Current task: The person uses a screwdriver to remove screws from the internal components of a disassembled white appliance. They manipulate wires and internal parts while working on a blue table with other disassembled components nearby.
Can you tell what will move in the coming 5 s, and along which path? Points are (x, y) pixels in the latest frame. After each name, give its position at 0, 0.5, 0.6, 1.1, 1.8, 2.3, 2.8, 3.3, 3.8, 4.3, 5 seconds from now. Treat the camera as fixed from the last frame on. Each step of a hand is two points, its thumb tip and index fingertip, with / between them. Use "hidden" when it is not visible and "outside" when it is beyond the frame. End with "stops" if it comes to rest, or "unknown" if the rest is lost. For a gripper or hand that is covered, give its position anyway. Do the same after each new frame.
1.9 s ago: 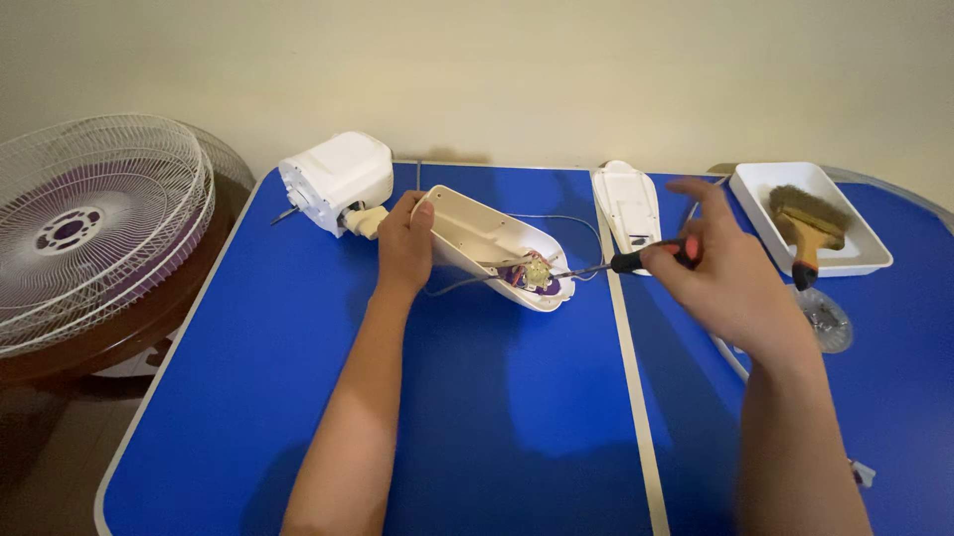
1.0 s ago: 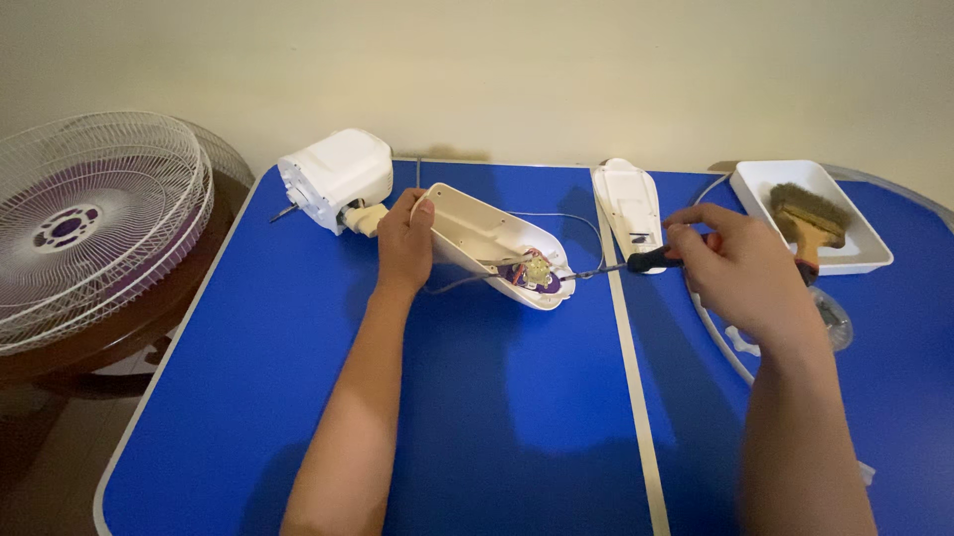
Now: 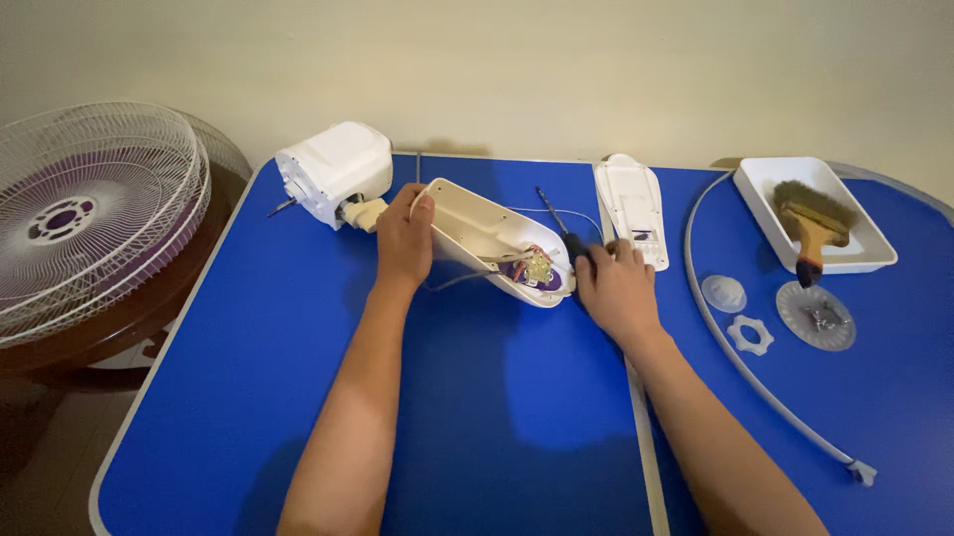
red and black screwdriver: (571, 241) (570, 237) (570, 237) (570, 237) (570, 237) (570, 237) (570, 237) (570, 237) (572, 236) (647, 208) (617, 250)
right hand: (579, 259)/(589, 241) (545, 274)/(555, 275) (545, 277)/(554, 271) (544, 280)/(558, 279) (550, 279)/(550, 274) (550, 284)/(545, 269) (629, 238)/(630, 231) (664, 246)/(662, 240) (586, 262)/(600, 257) (710, 191)/(702, 206) (676, 208)/(675, 228)

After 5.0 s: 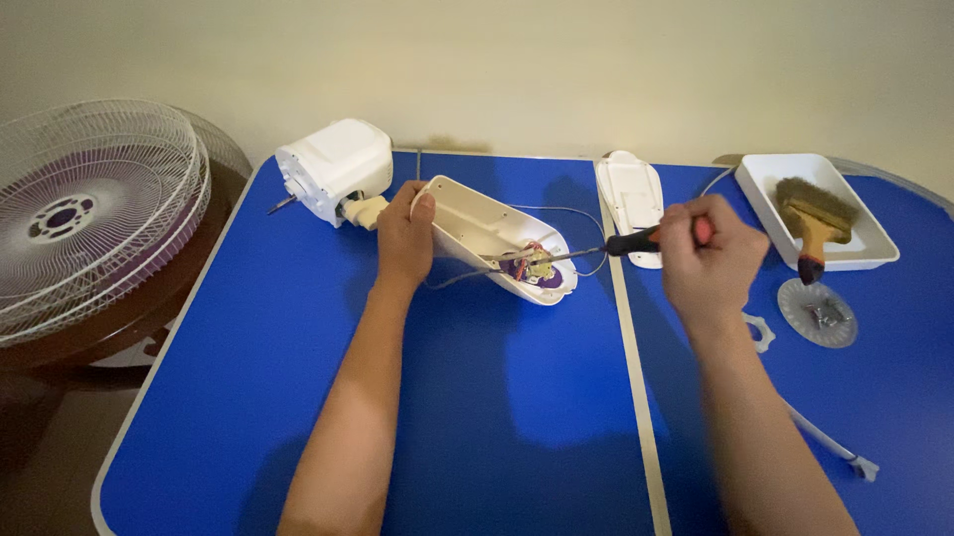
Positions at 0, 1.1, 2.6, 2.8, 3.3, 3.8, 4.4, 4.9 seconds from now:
red and black screwdriver: (619, 246) (592, 243) (593, 259) (590, 257) (587, 257) (585, 259) (582, 258) (579, 246)
right hand: (677, 204)/(676, 224) (631, 207)/(634, 216) (618, 234)/(638, 239) (613, 246)/(619, 243) (617, 216)/(617, 218) (616, 239)/(603, 234) (598, 231)/(597, 211) (589, 231)/(583, 217)

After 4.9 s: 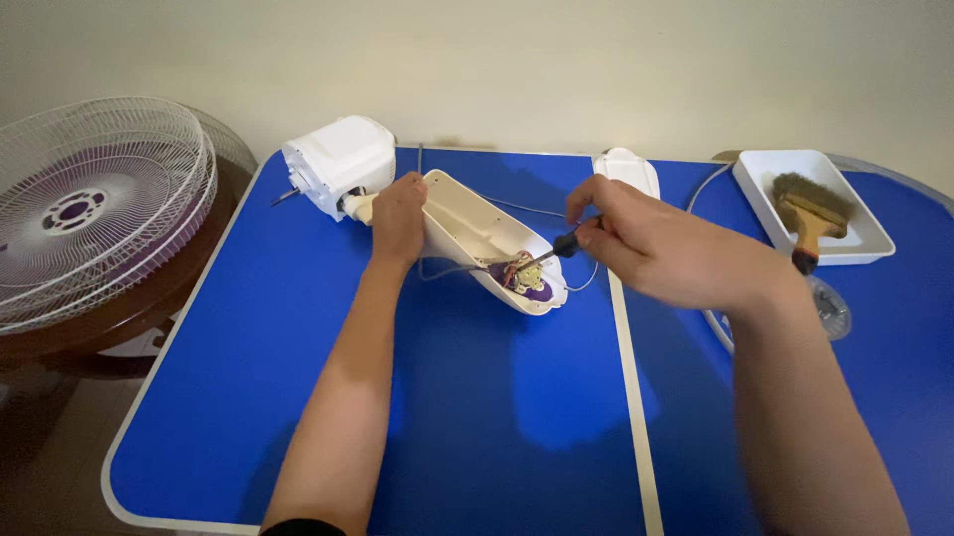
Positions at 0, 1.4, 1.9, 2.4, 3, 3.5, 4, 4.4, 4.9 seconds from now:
red and black screwdriver: (566, 244) (584, 273) (585, 270) (582, 266) (576, 268) (577, 270) (581, 266) stops
right hand: (578, 231)/(574, 218) (611, 272)/(623, 223) (612, 254)/(620, 205) (610, 240)/(635, 194) (597, 243)/(623, 205) (604, 254)/(630, 200) (596, 246)/(623, 204) (593, 254)/(629, 197) (602, 251)/(633, 204)

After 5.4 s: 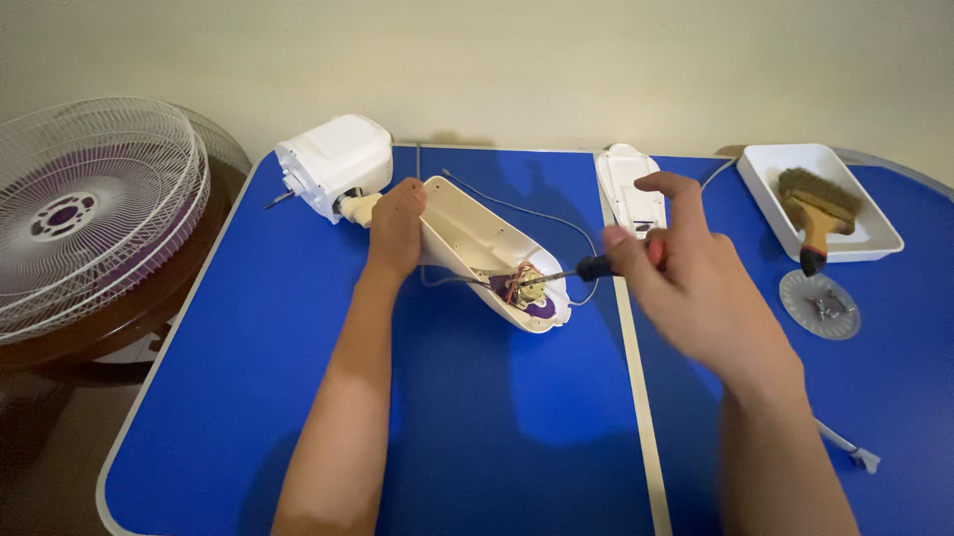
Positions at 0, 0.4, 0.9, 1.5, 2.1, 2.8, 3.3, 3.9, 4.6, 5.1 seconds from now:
right hand: (613, 241)/(653, 196) (613, 237)/(658, 190) (615, 250)/(665, 194) (624, 236)/(661, 191) (615, 238)/(649, 198) (634, 242)/(657, 210) (621, 253)/(647, 208) (607, 255)/(644, 180) (621, 245)/(649, 220) (619, 250)/(649, 203)

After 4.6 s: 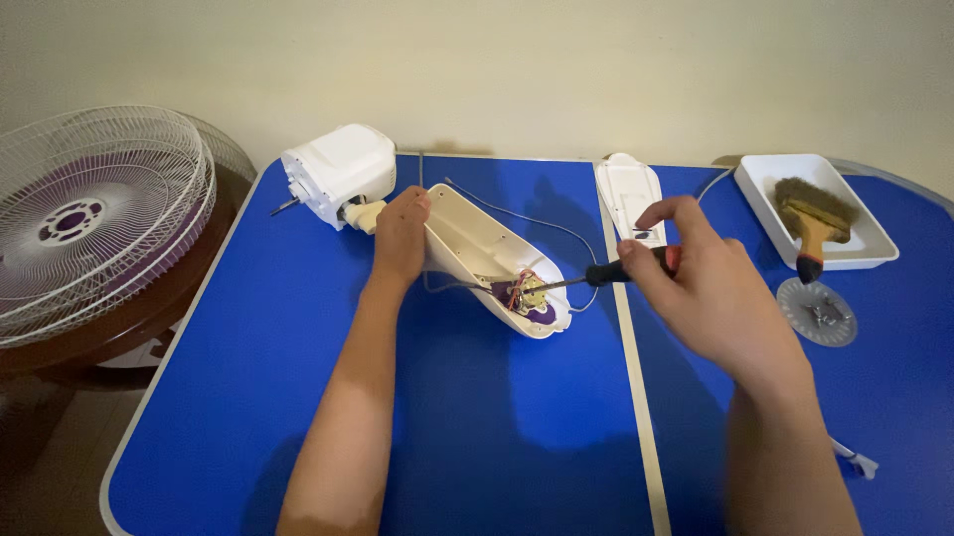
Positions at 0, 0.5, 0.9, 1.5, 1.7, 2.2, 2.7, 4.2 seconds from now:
red and black screwdriver: (602, 274) (605, 274) (609, 274) (626, 228) (582, 228) (553, 241) (546, 237) (546, 237)
right hand: (623, 251)/(650, 227) (621, 256)/(650, 210) (640, 247)/(642, 243) (660, 237)/(658, 223) (597, 231)/(603, 211) (569, 264)/(570, 244) (536, 303)/(536, 290) (530, 299)/(529, 279)

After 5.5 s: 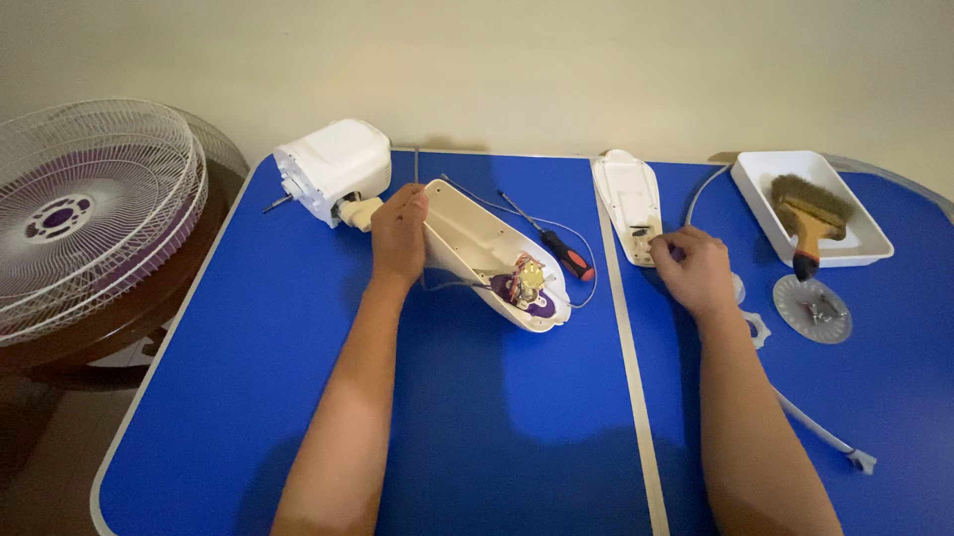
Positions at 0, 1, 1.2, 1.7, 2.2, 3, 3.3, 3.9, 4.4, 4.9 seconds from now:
small switch board with wires: (531, 277) (541, 280) (538, 264) (514, 235) (447, 175) (437, 173) (438, 170) (428, 165) (425, 174) (383, 182)
left hand: (421, 195)/(435, 199) (416, 205)/(437, 201) (418, 204)/(436, 199) (423, 207)/(442, 200) (422, 188)/(439, 177) (422, 175)/(438, 178) (421, 171)/(436, 177) (417, 173)/(409, 165) (416, 196)/(413, 197) (375, 161)/(383, 167)
right hand: (656, 245)/(656, 242) (528, 295)/(531, 263) (542, 261)/(534, 243) (536, 230)/(527, 218) (451, 153)/(446, 146) (471, 192)/(471, 178) (448, 258)/(466, 194) (427, 215)/(435, 164) (428, 242)/(460, 164) (431, 241)/(454, 170)

